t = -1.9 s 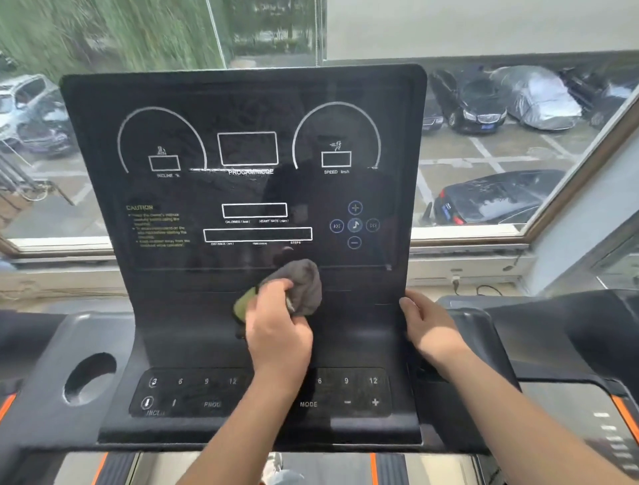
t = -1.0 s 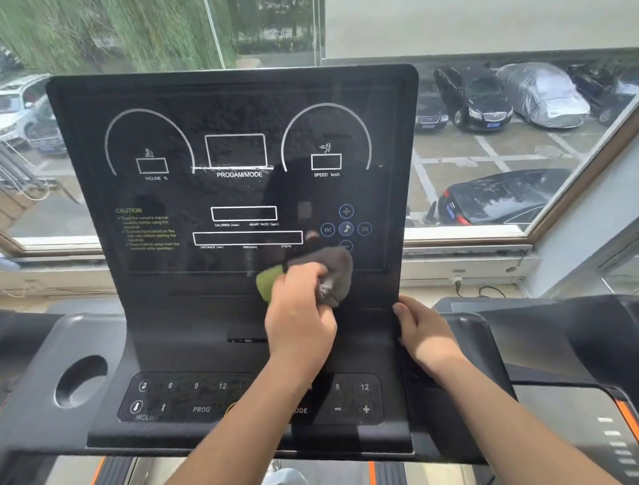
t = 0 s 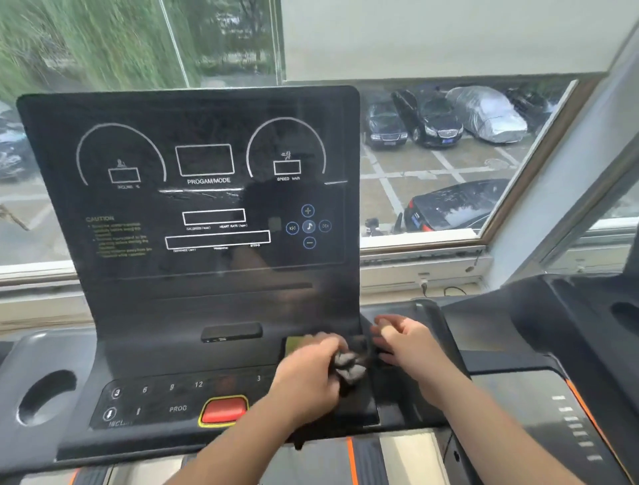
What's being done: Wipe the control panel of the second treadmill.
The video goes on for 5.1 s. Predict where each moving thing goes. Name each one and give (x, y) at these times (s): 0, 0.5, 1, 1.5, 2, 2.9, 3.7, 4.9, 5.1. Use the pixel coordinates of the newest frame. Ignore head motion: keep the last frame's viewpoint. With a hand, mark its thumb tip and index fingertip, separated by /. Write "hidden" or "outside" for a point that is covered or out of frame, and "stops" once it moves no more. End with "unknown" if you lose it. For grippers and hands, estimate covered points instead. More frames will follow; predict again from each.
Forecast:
gray and green cleaning cloth: (332, 361) (322, 349) (311, 356) (300, 367) (270, 377) (106, 384) (116, 379) (212, 385) (263, 380)
left hand: (335, 372)/(344, 351) (328, 365)/(340, 339) (320, 368)/(328, 339) (311, 374)/(317, 346) (269, 387)/(285, 359) (90, 360)/(92, 344) (138, 403)/(136, 374) (217, 362)/(217, 350) (275, 370)/(270, 359)
right hand: (380, 325)/(374, 322) (370, 319)/(363, 323) (366, 333)/(360, 337) (365, 341)/(358, 334) (325, 348)/(316, 338) (181, 368)/(164, 369) (199, 372)/(214, 343) (301, 349)/(297, 333) (344, 338)/(348, 323)

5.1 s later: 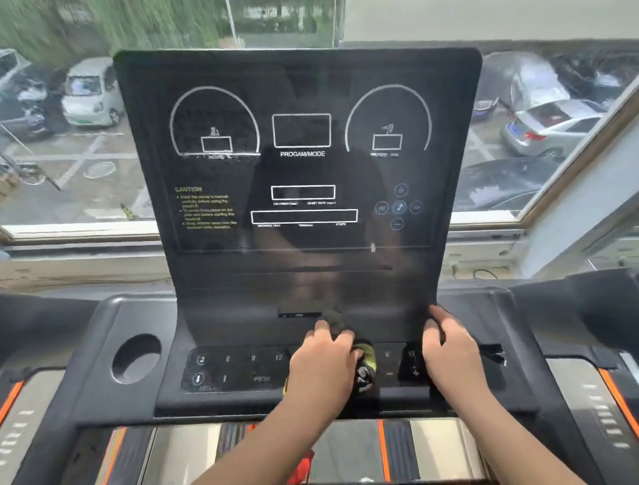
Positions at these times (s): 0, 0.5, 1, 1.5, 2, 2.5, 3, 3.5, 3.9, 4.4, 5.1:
gray and green cleaning cloth: (344, 358) (448, 349) (358, 306) (214, 309) (231, 261) (223, 257) (239, 256) (282, 259) (355, 258) (406, 245) (451, 133)
left hand: (358, 349)/(349, 338) (467, 397)/(465, 374) (369, 290)/(368, 275) (219, 296)/(220, 290) (247, 269)/(232, 260) (243, 266)/(223, 256) (258, 269)/(244, 254) (294, 278)/(289, 257) (374, 273)/(370, 252) (426, 272)/(421, 245) (444, 152)/(471, 136)
right hand: (429, 323)/(427, 308) (484, 307)/(464, 313) (418, 283)/(404, 286) (323, 274)/(312, 278) (291, 225)/(284, 214) (253, 90)/(269, 40) (233, 99)/(264, 43) (269, 111)/(279, 47) (429, 160)/(471, 144) (458, 175)/(440, 185) (459, 178)/(427, 199)

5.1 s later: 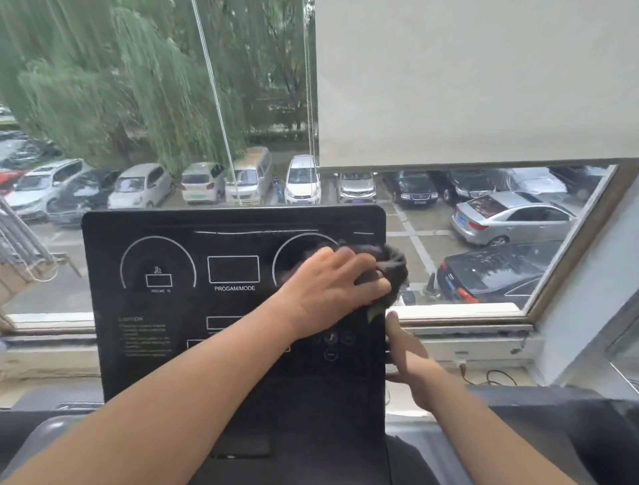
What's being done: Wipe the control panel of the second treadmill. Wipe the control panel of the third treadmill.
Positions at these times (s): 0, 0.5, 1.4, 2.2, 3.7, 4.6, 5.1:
gray and green cleaning cloth: (365, 274) (280, 266) (168, 354) (282, 284) hidden hidden hidden
left hand: (362, 290)/(382, 278) (280, 284)/(289, 270) (169, 381)/(176, 355) (288, 308)/(285, 285) unknown
right hand: (389, 309)/(365, 326) (346, 261)/(344, 232) (254, 295)/(250, 263) (377, 377)/(361, 369) unknown

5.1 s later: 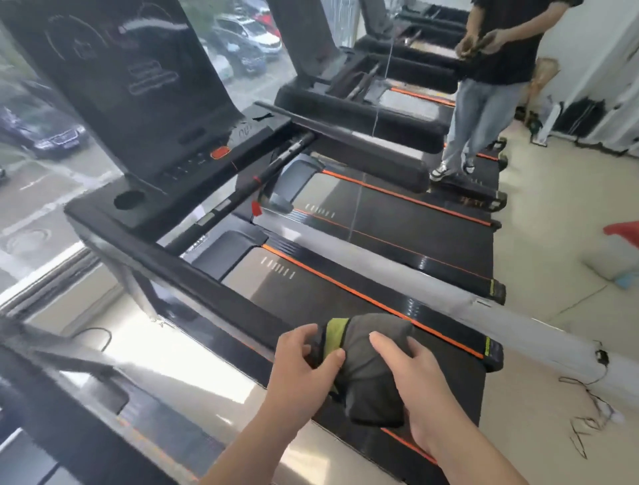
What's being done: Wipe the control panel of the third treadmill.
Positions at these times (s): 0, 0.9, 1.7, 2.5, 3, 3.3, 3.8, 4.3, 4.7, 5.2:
gray and green cleaning cloth: (363, 367) (325, 182) (153, 124) outside (74, 60) (53, 30) (133, 81) (111, 81) (108, 53) (112, 44)
left hand: (341, 349)/(322, 327) (313, 175)/(322, 177) (144, 108)/(140, 121) (46, 6)/outside (103, 76)/(66, 50) (76, 44)/(40, 13) (129, 97)/(124, 62) (103, 97)/(101, 63) (119, 70)/(109, 40) (130, 67)/(116, 29)
right hand: (368, 325)/(372, 329) (312, 152)/(304, 175) (162, 94)/(164, 100) outside outside outside outside (106, 0)/outside outside outside

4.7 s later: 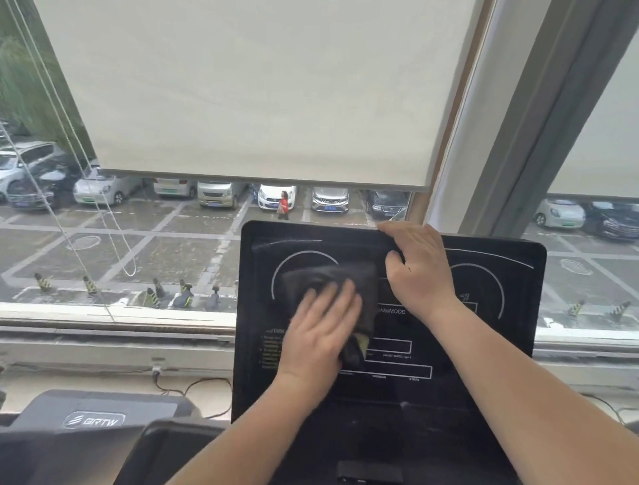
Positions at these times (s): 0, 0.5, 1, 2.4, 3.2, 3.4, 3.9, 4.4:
gray and green cleaning cloth: (332, 308) (352, 298) (404, 316) (481, 320) (476, 258) (515, 344) (501, 330) (489, 327)
left hand: (328, 334)/(349, 294) (354, 332)/(372, 285) (397, 351)/(423, 303) (470, 356)/(505, 309) (464, 299)/(492, 249) (495, 381)/(531, 341) (488, 371)/(522, 324) (488, 367)/(512, 312)
right hand: (396, 252)/(378, 228) (441, 246)/(435, 229) (472, 245)/(454, 233) (534, 248)/(513, 238) (545, 237)/(512, 238) (546, 239)/(514, 237) (553, 234)/(519, 226) (543, 243)/(512, 233)

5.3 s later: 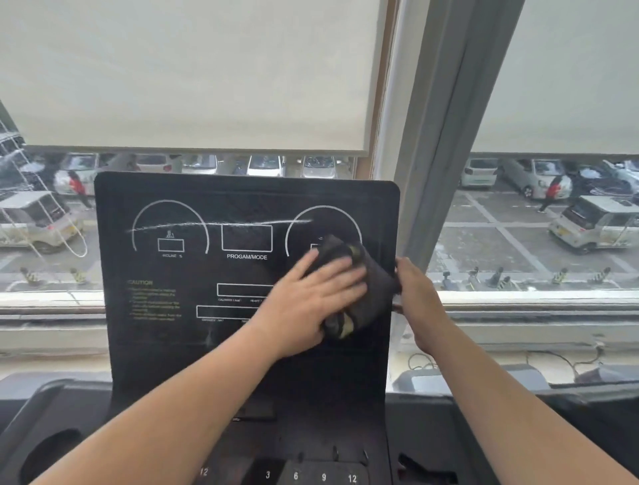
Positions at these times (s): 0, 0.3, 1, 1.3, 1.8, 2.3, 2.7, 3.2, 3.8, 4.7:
gray and green cleaning cloth: (349, 287) (341, 301) (323, 301) (261, 216) (222, 248) (183, 263) (168, 295) (153, 317) (149, 318) (200, 318)
left hand: (319, 313)/(358, 280) (338, 344)/(361, 296) (306, 338)/(333, 292) (292, 250)/(271, 198) (243, 284)/(225, 233) (184, 301)/(186, 244) (149, 332)/(172, 281) (151, 360)/(159, 304) (127, 358)/(154, 306) (201, 357)/(202, 317)
right hand: (401, 259)/(374, 264) (398, 264)/(383, 275) (395, 261)/(385, 264) (395, 262)/(381, 263) (394, 261)/(385, 259) (372, 256)/(383, 224) (194, 228)/(191, 193) (201, 193)/(212, 174) (181, 208)/(212, 170) (307, 318)/(342, 282)

